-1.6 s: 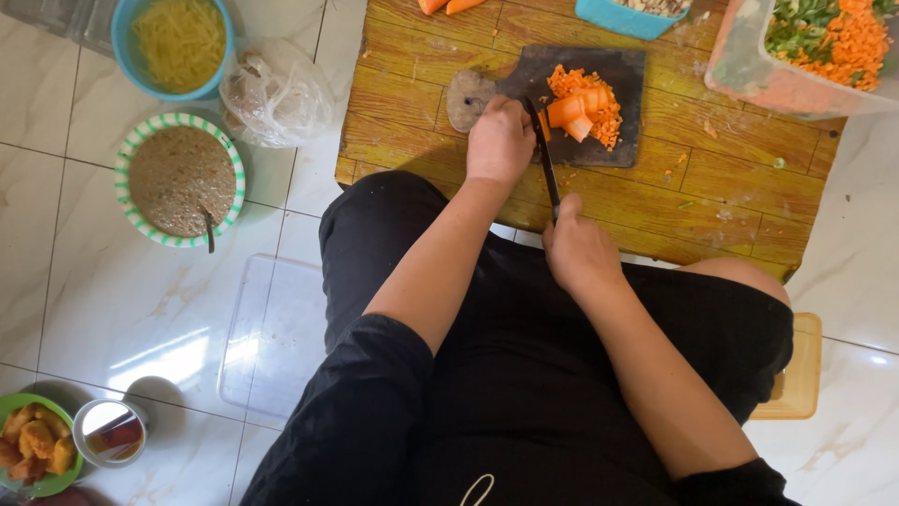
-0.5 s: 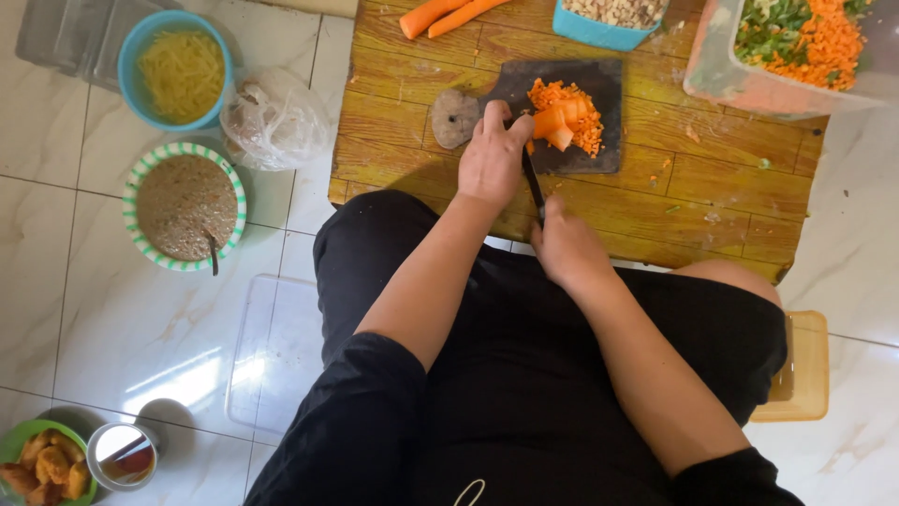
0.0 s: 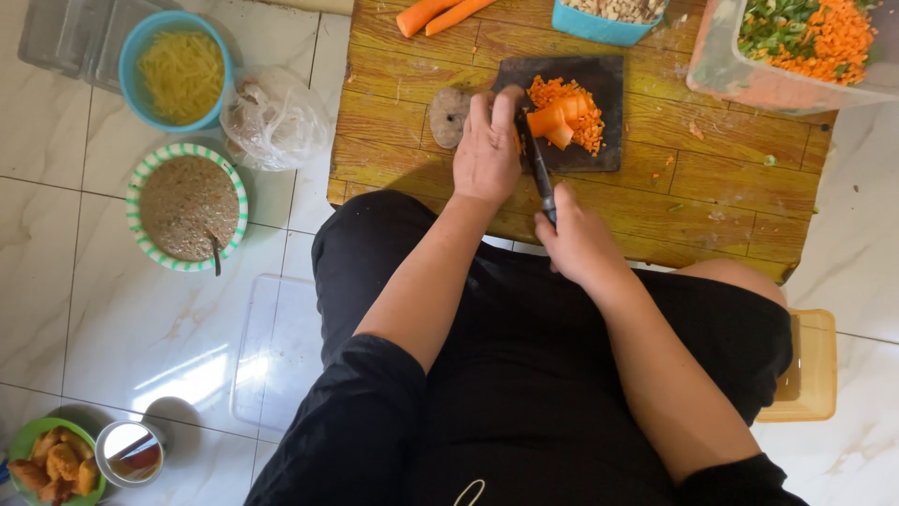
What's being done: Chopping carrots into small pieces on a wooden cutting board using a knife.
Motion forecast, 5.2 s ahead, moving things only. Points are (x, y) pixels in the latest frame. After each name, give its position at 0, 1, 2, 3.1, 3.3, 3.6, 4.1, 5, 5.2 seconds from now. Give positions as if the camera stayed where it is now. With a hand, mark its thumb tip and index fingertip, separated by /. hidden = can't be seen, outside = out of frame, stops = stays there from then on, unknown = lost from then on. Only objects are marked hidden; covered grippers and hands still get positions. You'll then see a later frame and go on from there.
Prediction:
black-handled kitchen knife: (539, 171) (561, 150) (550, 160) (541, 182) (544, 181) (540, 186) (543, 185) (560, 187) (565, 185)
left hand: (503, 136)/(519, 93) (508, 145)/(516, 141) (512, 148)/(508, 130) (518, 145)/(514, 142) stops
right hand: (538, 216)/(552, 214) (553, 207)/(561, 204) (552, 207)/(571, 186) (555, 240)/(569, 219) (555, 232)/(572, 214) (553, 243)/(570, 219) (550, 239)/(570, 219) (574, 255)/(587, 224) (584, 255)/(580, 197)

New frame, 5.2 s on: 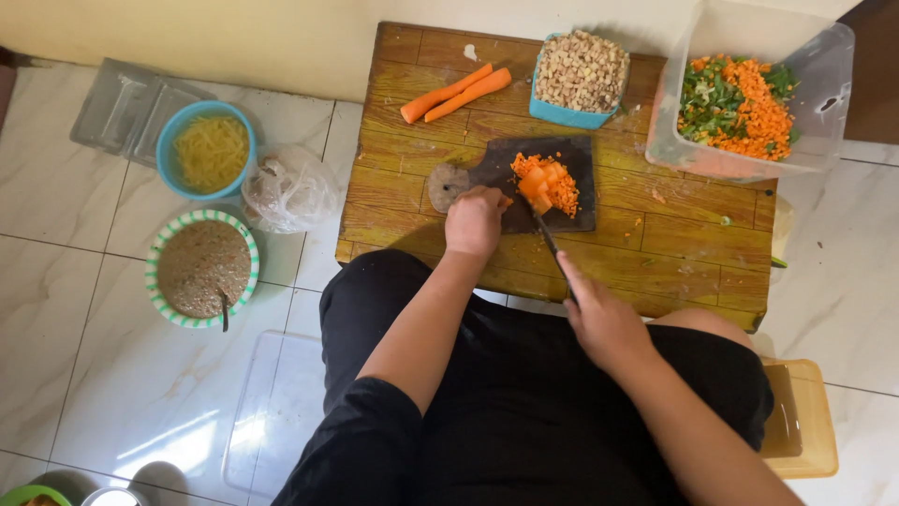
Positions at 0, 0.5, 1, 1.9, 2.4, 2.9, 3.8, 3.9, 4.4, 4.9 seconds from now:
black-handled kitchen knife: (548, 240) (529, 240) (536, 245) (527, 245) (535, 249) (526, 247) (527, 247) (524, 246) (528, 252) (522, 246)
right hand: (569, 303)/(561, 251) (546, 296)/(538, 249) (553, 312)/(548, 259) (548, 307)/(539, 258) (555, 316)/(547, 266) (546, 306)/(536, 258) (546, 311)/(538, 261) (543, 310)/(534, 259) (549, 317)/(541, 269) (542, 303)/(531, 256)

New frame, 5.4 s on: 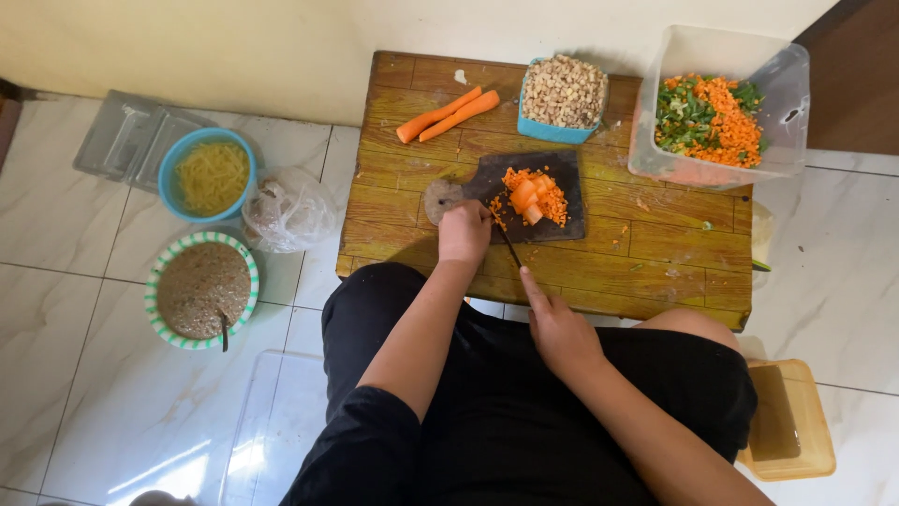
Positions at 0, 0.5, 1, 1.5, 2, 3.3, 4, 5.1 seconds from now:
black-handled kitchen knife: (514, 254) (520, 260) (515, 258) (512, 256) (518, 263) (507, 255) (568, 234) (510, 262)
stack of flat carrot slices: (524, 195) (524, 195) (524, 195) (524, 195) (524, 195) (524, 195) (520, 190) (449, 172)
left hand: (488, 221)/(486, 219) (488, 222)/(487, 219) (487, 222)/(486, 219) (484, 224)/(483, 220) (487, 222)/(479, 219) (464, 191)/(467, 167) (508, 220)/(530, 181) (457, 171)/(440, 163)
right hand: (534, 314)/(524, 267) (538, 319)/(531, 270) (535, 318)/(525, 272) (530, 316)/(521, 268) (538, 327)/(530, 279) (534, 307)/(517, 263) (576, 278)/(576, 229) (529, 297)/(517, 258)

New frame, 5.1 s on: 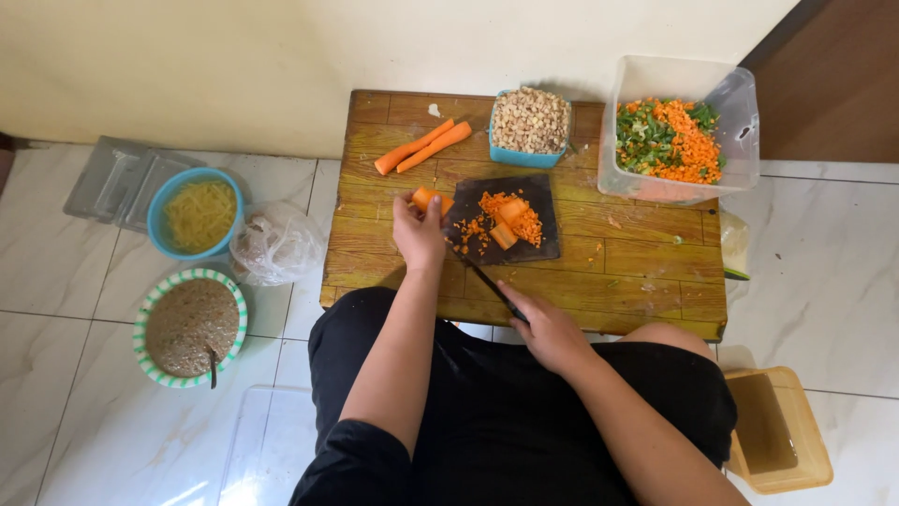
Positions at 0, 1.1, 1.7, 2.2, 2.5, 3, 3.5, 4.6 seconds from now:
black-handled kitchen knife: (492, 285) (516, 263) (511, 265) (509, 270) (504, 269) stops
stack of flat carrot slices: (430, 201) (474, 234) (474, 234) (480, 238) stops
left hand: (437, 199)/(420, 193) (477, 237)/(468, 225) (479, 242)/(464, 228) (484, 253)/(477, 239) stops
right hand: (513, 319)/(498, 281) (530, 298)/(524, 260) (523, 309)/(519, 268) (523, 316)/(519, 272) (524, 327)/(515, 280) (525, 325)/(509, 281) (522, 327)/(513, 283) (521, 331)/(508, 285)

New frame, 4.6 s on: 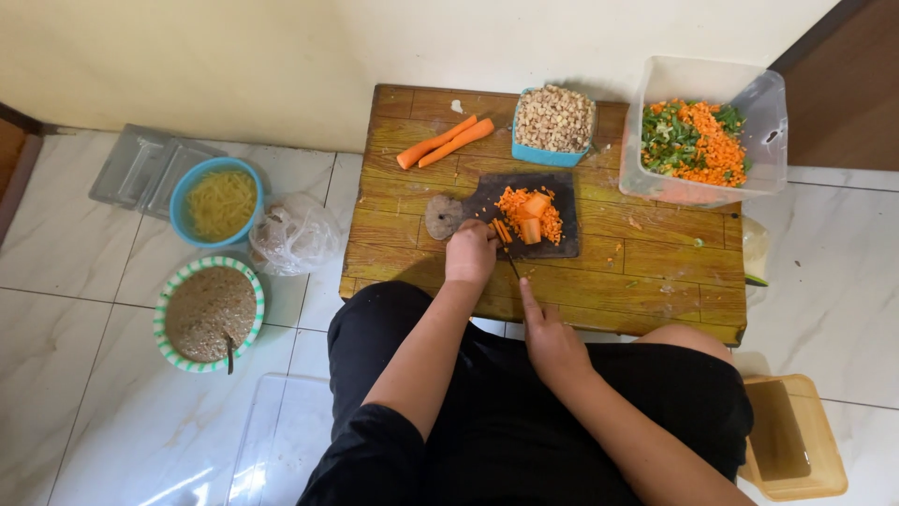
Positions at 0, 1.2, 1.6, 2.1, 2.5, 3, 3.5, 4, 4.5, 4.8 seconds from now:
black-handled kitchen knife: (514, 268) (513, 269) (511, 262) (510, 269) (511, 266) (509, 269) (523, 259) (535, 248) (528, 253) (526, 261)
right hand: (535, 326)/(524, 280) (533, 327)/(525, 281) (527, 314)/(522, 271) (529, 325)/(520, 281) (522, 315)/(520, 271) (524, 322)/(517, 278) (531, 307)/(534, 260) (543, 298)/(545, 254) (537, 302)/(537, 255) (534, 304)/(531, 259)

